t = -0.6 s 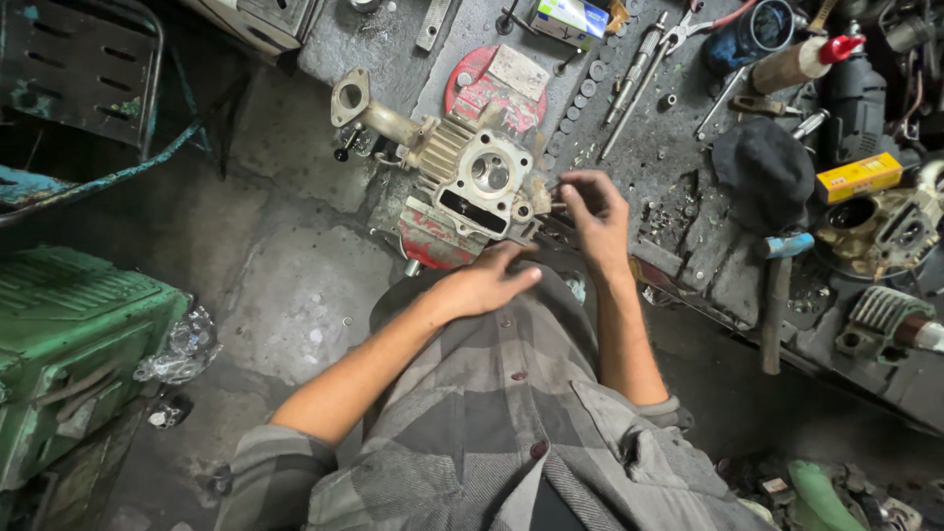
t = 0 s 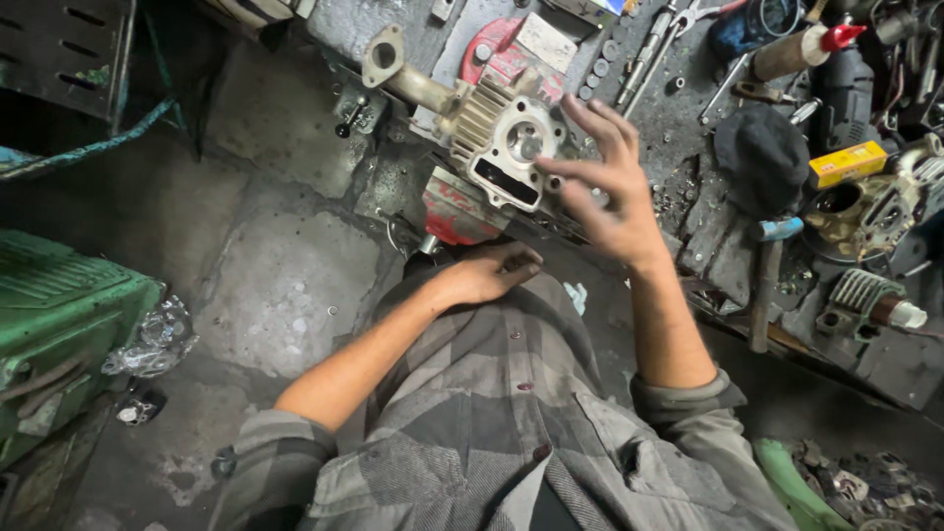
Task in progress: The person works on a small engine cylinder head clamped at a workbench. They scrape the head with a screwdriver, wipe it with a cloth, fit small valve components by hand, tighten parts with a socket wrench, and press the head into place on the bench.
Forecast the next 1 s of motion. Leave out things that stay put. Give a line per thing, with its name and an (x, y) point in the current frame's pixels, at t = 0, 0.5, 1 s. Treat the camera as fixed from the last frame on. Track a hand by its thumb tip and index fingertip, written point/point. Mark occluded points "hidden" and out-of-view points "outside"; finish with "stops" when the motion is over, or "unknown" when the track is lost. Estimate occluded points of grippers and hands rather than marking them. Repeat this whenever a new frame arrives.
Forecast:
left hand: (536, 272)/(538, 261) (518, 253)/(520, 246) (533, 202)/(516, 194)
right hand: (573, 181)/(551, 155) (543, 195)/(532, 140) (598, 153)/(597, 125)

